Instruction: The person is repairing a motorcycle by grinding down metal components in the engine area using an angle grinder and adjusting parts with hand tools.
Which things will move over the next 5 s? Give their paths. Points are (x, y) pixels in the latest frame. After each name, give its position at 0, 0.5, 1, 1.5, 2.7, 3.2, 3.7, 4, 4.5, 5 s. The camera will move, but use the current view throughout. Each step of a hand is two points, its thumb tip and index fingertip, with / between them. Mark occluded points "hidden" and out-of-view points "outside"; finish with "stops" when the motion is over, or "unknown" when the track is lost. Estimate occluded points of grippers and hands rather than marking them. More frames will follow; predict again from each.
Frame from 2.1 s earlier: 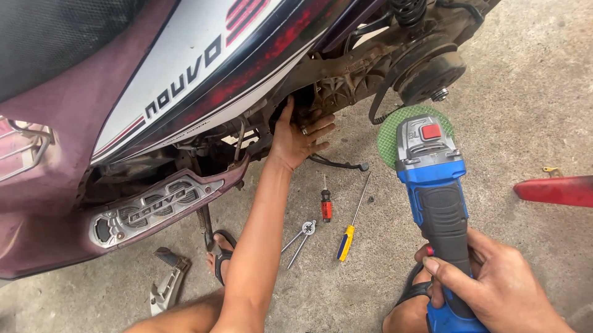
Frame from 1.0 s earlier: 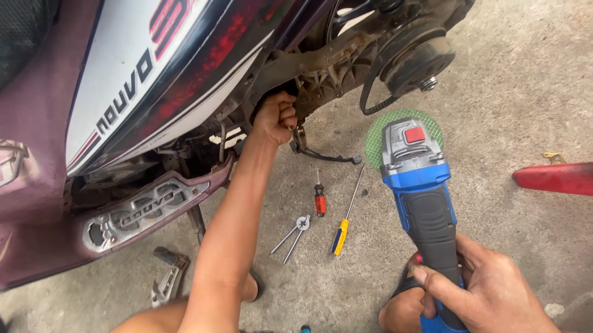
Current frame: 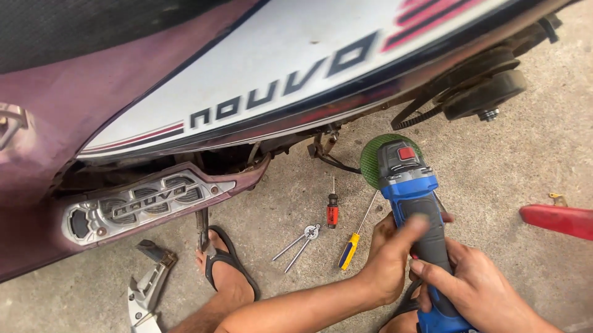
blue angle grinder with green disc: (420, 217) (409, 212) (402, 209) (400, 209) (400, 208) (399, 207) (401, 211) (397, 209) stops
left hand: (419, 224)/(436, 218) (429, 216)/(435, 222) (416, 209)/(423, 220) (414, 208)/(421, 223) (414, 207)/(419, 218) (415, 208)/(420, 221) (418, 212)/(423, 227) (412, 210)/(424, 230) (409, 212)/(421, 229) (407, 212)/(417, 225)
right hand: (420, 269)/(418, 271) (418, 261)/(417, 270) (412, 252)/(406, 265) (409, 250)/(401, 263) (408, 251)/(399, 258) (407, 251)/(401, 263) (409, 256)/(403, 269) (406, 253)/(403, 271) (404, 256)/(402, 267) (407, 256)/(402, 260)

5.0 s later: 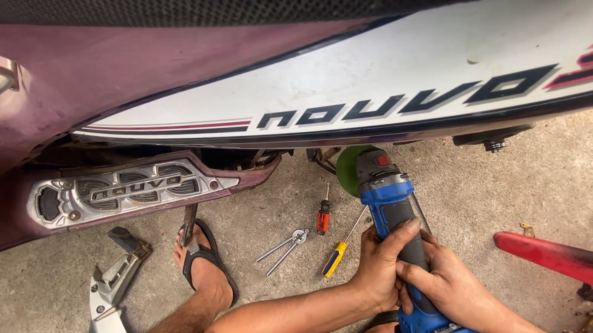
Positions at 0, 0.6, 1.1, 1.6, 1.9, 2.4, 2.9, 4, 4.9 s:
blue angle grinder with green disc: (397, 220) (395, 222) (396, 232) (366, 233) (349, 242) (360, 249) (365, 246) (371, 238) (369, 236)
left hand: (412, 225)/(419, 238) (411, 229)/(418, 238) (399, 235)/(415, 230) (384, 244)/(383, 248) (368, 260)/(372, 247) (386, 270)/(393, 253) (393, 269)/(390, 252) (392, 251)/(391, 248) (387, 249)/(381, 252)
right hand: (403, 267)/(396, 270) (403, 271)/(397, 274) (398, 273)/(392, 287) (369, 276)/(359, 279) (351, 289)/(347, 266) (350, 295)/(355, 257) (361, 293)/(357, 273) (374, 279)/(358, 281) (374, 275)/(357, 280)

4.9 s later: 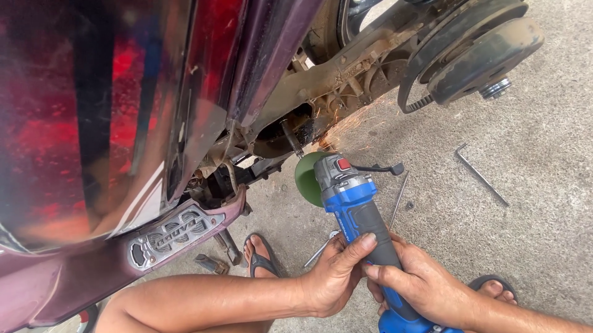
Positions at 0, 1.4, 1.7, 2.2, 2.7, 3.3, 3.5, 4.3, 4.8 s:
left hand: (369, 239)/(382, 239) (359, 241)/(384, 231) (357, 241)/(384, 230) (363, 247)/(389, 237) (358, 245)/(386, 233) (351, 249)/(378, 235) (351, 250)/(379, 236) (367, 247)/(383, 242) (370, 244)/(380, 240)
right hand: (373, 267)/(365, 271) (370, 274)/(375, 283) (372, 273)/(381, 287) (379, 281)/(382, 283) (376, 276)/(380, 277) (372, 280)/(373, 270) (373, 280)/(374, 272) (373, 273)/(370, 275) (374, 271)/(366, 272)

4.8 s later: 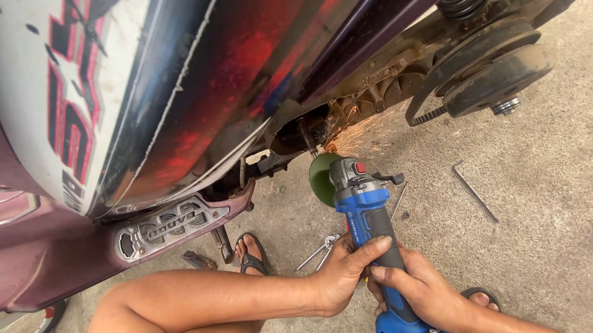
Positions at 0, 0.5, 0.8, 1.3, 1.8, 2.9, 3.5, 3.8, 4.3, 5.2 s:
blue angle grinder with green disc: (372, 226) (370, 226) (370, 226) (369, 225) (369, 228) (461, 240) (455, 247) (454, 246) (458, 247) (457, 250)
left hand: (382, 244)/(388, 242) (383, 241)/(384, 243) (382, 240)/(383, 244) (381, 240)/(382, 245) (380, 243)/(380, 248) (312, 161)/(322, 161) (319, 101)/(318, 120) (317, 106)/(312, 119) (318, 110)/(306, 130) (325, 113)/(322, 115)
right hand: (380, 272)/(370, 273) (377, 266)/(369, 273) (377, 267)/(368, 274) (377, 267)/(366, 273) (376, 271)/(366, 275) (452, 277)/(436, 261) (449, 278)/(432, 267) (447, 276)/(430, 265) (449, 277)/(433, 268) (447, 279)/(432, 270)

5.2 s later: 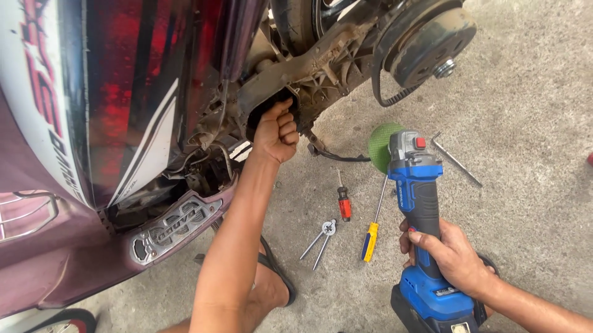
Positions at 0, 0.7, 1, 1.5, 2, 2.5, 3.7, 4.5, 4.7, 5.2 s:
blue angle grinder with green disc: (421, 209) (399, 187) (364, 182) (352, 188) (350, 192) (346, 188) (345, 186) (345, 187) (345, 188) (361, 189)
left hand: (285, 104)/(283, 107) (327, 178)/(353, 185) (348, 232)/(367, 218) (332, 212)/(357, 214) (328, 210)/(352, 206) (328, 204)/(350, 203) (326, 203)/(349, 200) (323, 206)/(347, 198) (322, 208)/(350, 197) (329, 212)/(357, 205)
right hand: (414, 236)/(403, 233) (398, 230)/(399, 228) (370, 228)/(380, 229) (376, 236)/(387, 237) (374, 238)/(383, 247) (371, 230)/(379, 248) (369, 229)/(379, 248) (373, 232)/(385, 248) (373, 233)/(388, 247) (395, 237)/(409, 244)

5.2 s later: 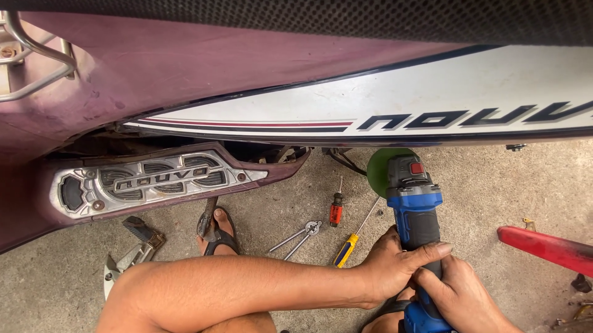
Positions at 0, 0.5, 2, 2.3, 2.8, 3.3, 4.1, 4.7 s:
blue angle grinder with green disc: (419, 228) (418, 222) (418, 228) (415, 226) (409, 228) (399, 231) stops
left hand: (442, 251)/(433, 245) (438, 246)/(432, 238) (425, 253)/(431, 244) (422, 251)/(439, 244) (425, 254)/(429, 244) (413, 256)/(412, 243) (415, 251)/(409, 239) (411, 252)/(406, 240)
right hand: (422, 274)/(423, 282) (420, 267)/(418, 279) (422, 276)/(434, 271) (415, 272)/(434, 259) (409, 277)/(437, 263) (395, 272)/(415, 258) stops

